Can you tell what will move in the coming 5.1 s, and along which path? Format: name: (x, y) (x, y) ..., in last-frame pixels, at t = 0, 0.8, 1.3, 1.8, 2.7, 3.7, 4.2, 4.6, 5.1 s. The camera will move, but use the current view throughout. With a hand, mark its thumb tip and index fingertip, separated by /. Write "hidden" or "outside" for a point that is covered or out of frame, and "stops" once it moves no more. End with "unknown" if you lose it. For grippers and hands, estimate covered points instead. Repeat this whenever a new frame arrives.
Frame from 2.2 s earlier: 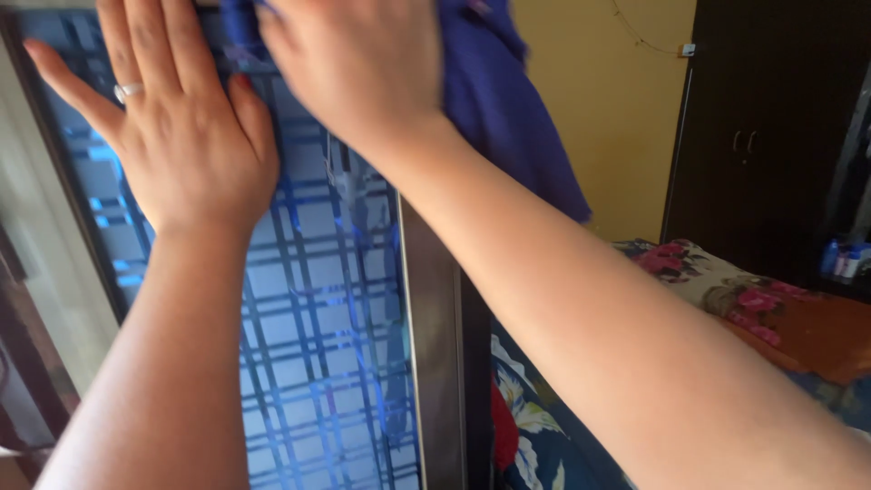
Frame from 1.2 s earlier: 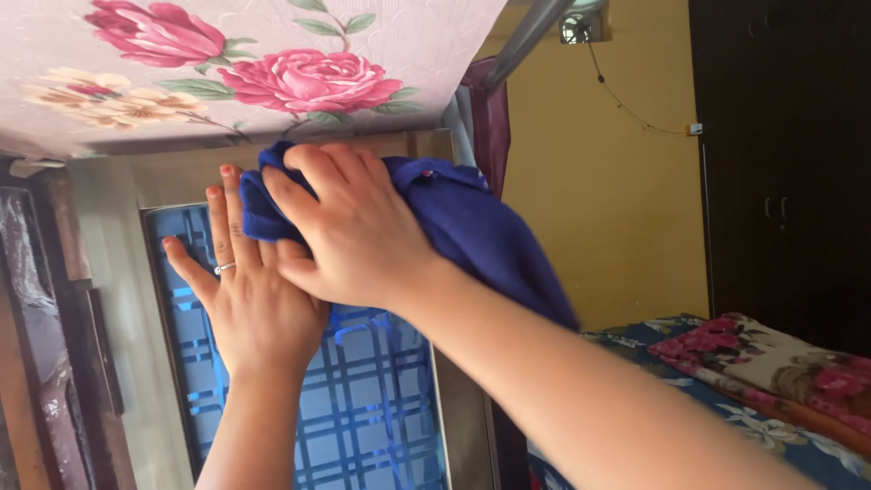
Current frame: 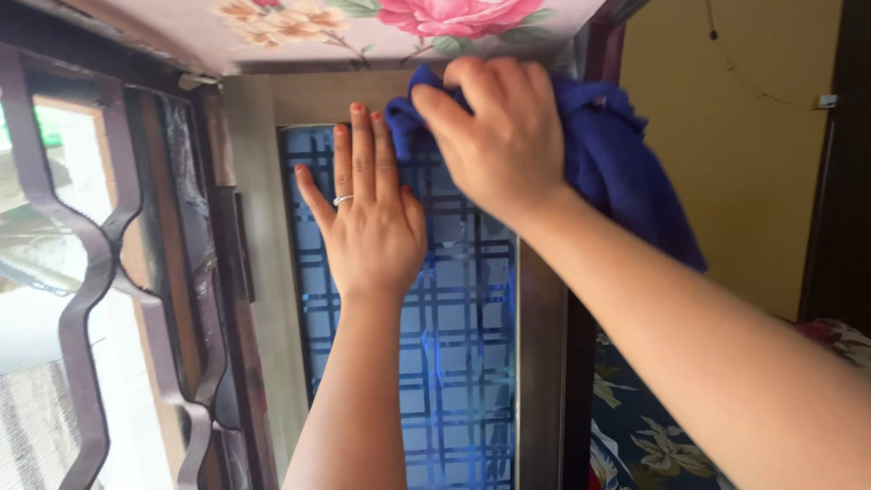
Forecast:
dark blue cloth: (588, 150) (567, 144) (582, 158) (593, 141) (591, 151) (580, 169) (585, 201) (584, 185) (492, 154)
left hand: (405, 191)/(374, 117) (390, 189)/(359, 120) (391, 191)/(360, 121) (394, 192)/(364, 118) (389, 193)/(362, 122) (372, 188)/(343, 119) (377, 187)/(349, 116) (375, 204)/(344, 132) (269, 217)/(205, 141)
right hand: (431, 124)/(419, 111) (416, 120)/(402, 93) (432, 109)/(425, 84) (439, 127)/(428, 107) (430, 149)/(418, 106) (425, 148)/(416, 135) (440, 176)/(432, 163) (438, 130)/(432, 110) (333, 105)/(325, 92)

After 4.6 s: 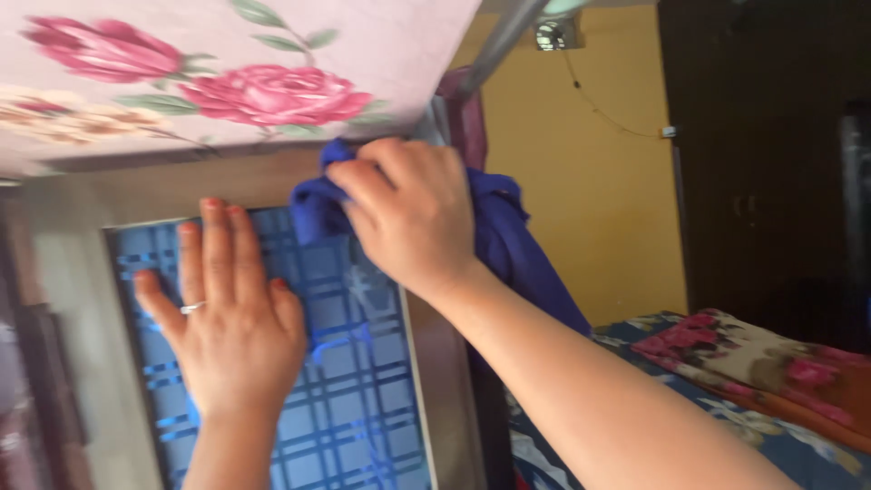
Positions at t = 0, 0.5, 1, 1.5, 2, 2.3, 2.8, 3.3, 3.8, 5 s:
dark blue cloth: (487, 238) (396, 217) (232, 239) (129, 281) (57, 342) (215, 348) (168, 395) (181, 377) (184, 385) (169, 410)
left hand: (277, 280)/(232, 208) (143, 314)/(44, 237) (57, 332)/outside outside outside (191, 260)/(64, 179) (166, 302)/(120, 249) (149, 311)/(114, 247) (173, 296)/(152, 244) (179, 300)/(146, 214)
right hand: (337, 198)/(327, 181) (212, 184)/(201, 171) outside outside (163, 242)/(85, 189) (206, 256)/(145, 197) (218, 252)/(155, 190) (218, 242)/(173, 183) (228, 247)/(182, 164) (245, 254)/(220, 163)

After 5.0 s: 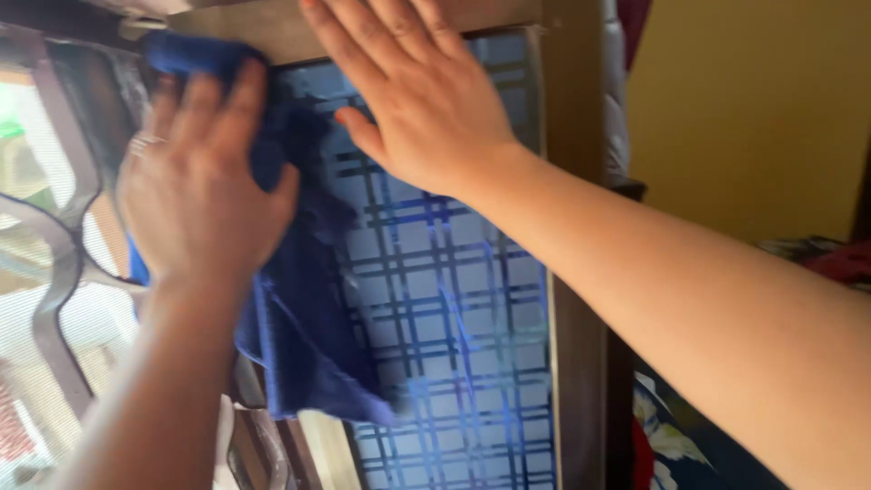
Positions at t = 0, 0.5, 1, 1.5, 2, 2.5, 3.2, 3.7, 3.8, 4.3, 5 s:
dark blue cloth: (279, 252) (273, 215) (232, 162) (228, 212) (238, 204) (236, 234) (249, 221) (271, 197) (279, 228) (279, 177) (272, 185)
left hand: (283, 152)/(247, 52) (295, 138)/(277, 24) (321, 111)/outside (307, 85)/outside (262, 89)/(144, 32) (296, 160)/(246, 89) (301, 158)/(300, 81) (259, 98)/(186, 23) (277, 146)/(225, 80) (335, 82)/outside (315, 84)/(236, 11)
right hand: (341, 110)/outside (376, 102)/outside (390, 103)/outside (397, 100)/outside (405, 104)/outside (410, 103)/outside (414, 104)/outside (417, 107)/outside (416, 105)/outside (472, 67)/outside (472, 92)/outside

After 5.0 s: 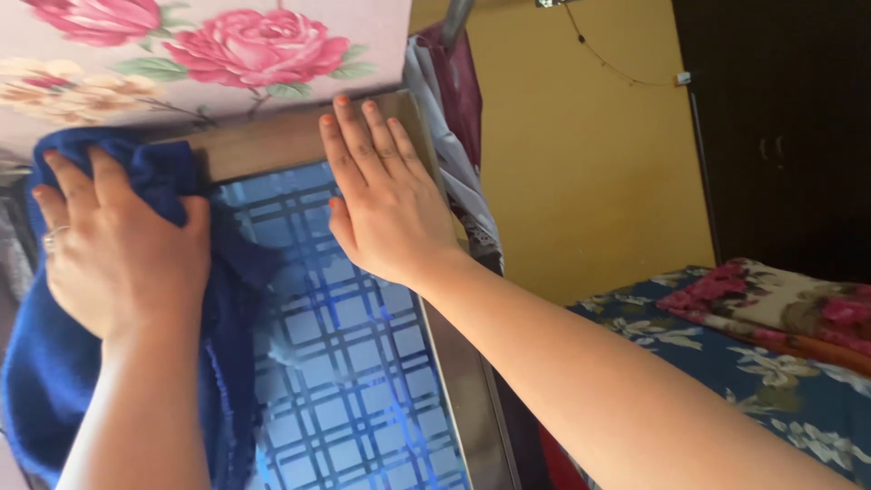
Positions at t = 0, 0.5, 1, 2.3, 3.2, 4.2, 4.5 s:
dark blue cloth: (143, 313) (178, 395) (203, 394) (321, 372) (267, 324) (199, 468) (142, 364)
left hand: (185, 207)/(90, 155) (208, 310)/(142, 277) (211, 321)/(148, 284) (328, 296)/(286, 263) (270, 263)/(250, 220) (229, 365)/(186, 324) (175, 281)/(142, 222)
right hand: (337, 197)/(328, 114) (341, 207)/(329, 124) (342, 238)/(321, 165) (340, 270)/(316, 190) (296, 258)/(303, 218) (263, 314)/(232, 240) (263, 309)/(233, 242)

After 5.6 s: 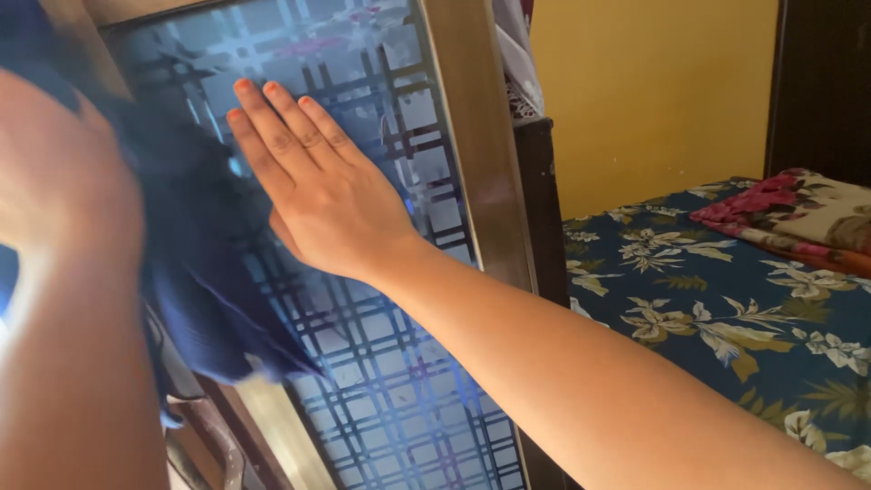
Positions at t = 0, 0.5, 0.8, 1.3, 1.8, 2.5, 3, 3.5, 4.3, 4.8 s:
dark blue cloth: (157, 218) (206, 255) (225, 293) (261, 365) (267, 354) (266, 343) (233, 278) (196, 239) (241, 250) (376, 233)
left hand: (93, 103)/(54, 108) (123, 217)/(70, 164) unknown
right hand: (281, 196)/(239, 111) (289, 202)/(252, 113) (286, 207)/(248, 116) (291, 196)/(250, 115) (294, 193)/(253, 110) (298, 187)/(256, 112) (306, 200)/(262, 112) (301, 195)/(259, 107) (358, 160)/(313, 94) (384, 121)/(358, 46)

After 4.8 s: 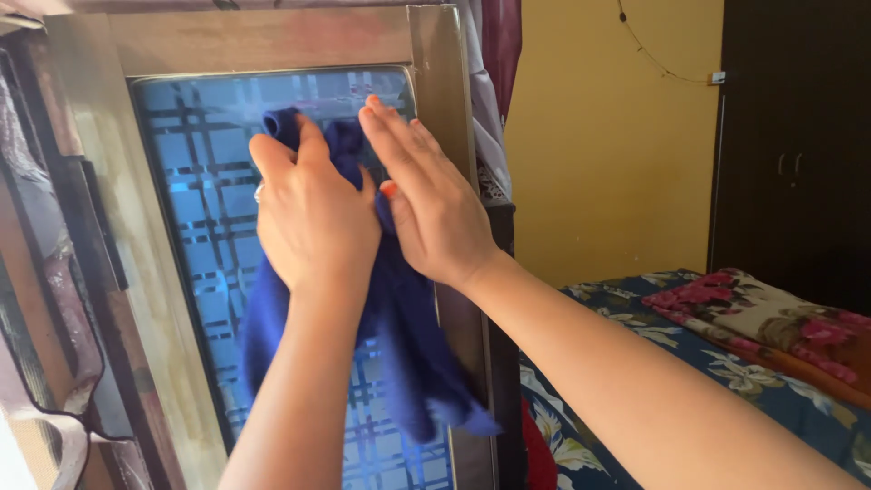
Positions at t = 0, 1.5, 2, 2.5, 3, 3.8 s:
dark blue cloth: (361, 286) (364, 334) (366, 326) (370, 300) (354, 298) (356, 273)
left hand: (364, 177)/(304, 121) (218, 258)/(178, 192) (207, 260)/(162, 194) (205, 186)/(173, 109) (204, 205)/(164, 130) (216, 217)/(171, 145)
right hand: (387, 184)/(374, 117) (288, 255)/(267, 228) (288, 246)/(249, 175) (281, 211)/(250, 163) (245, 207)/(220, 149) (251, 194)/(233, 146)

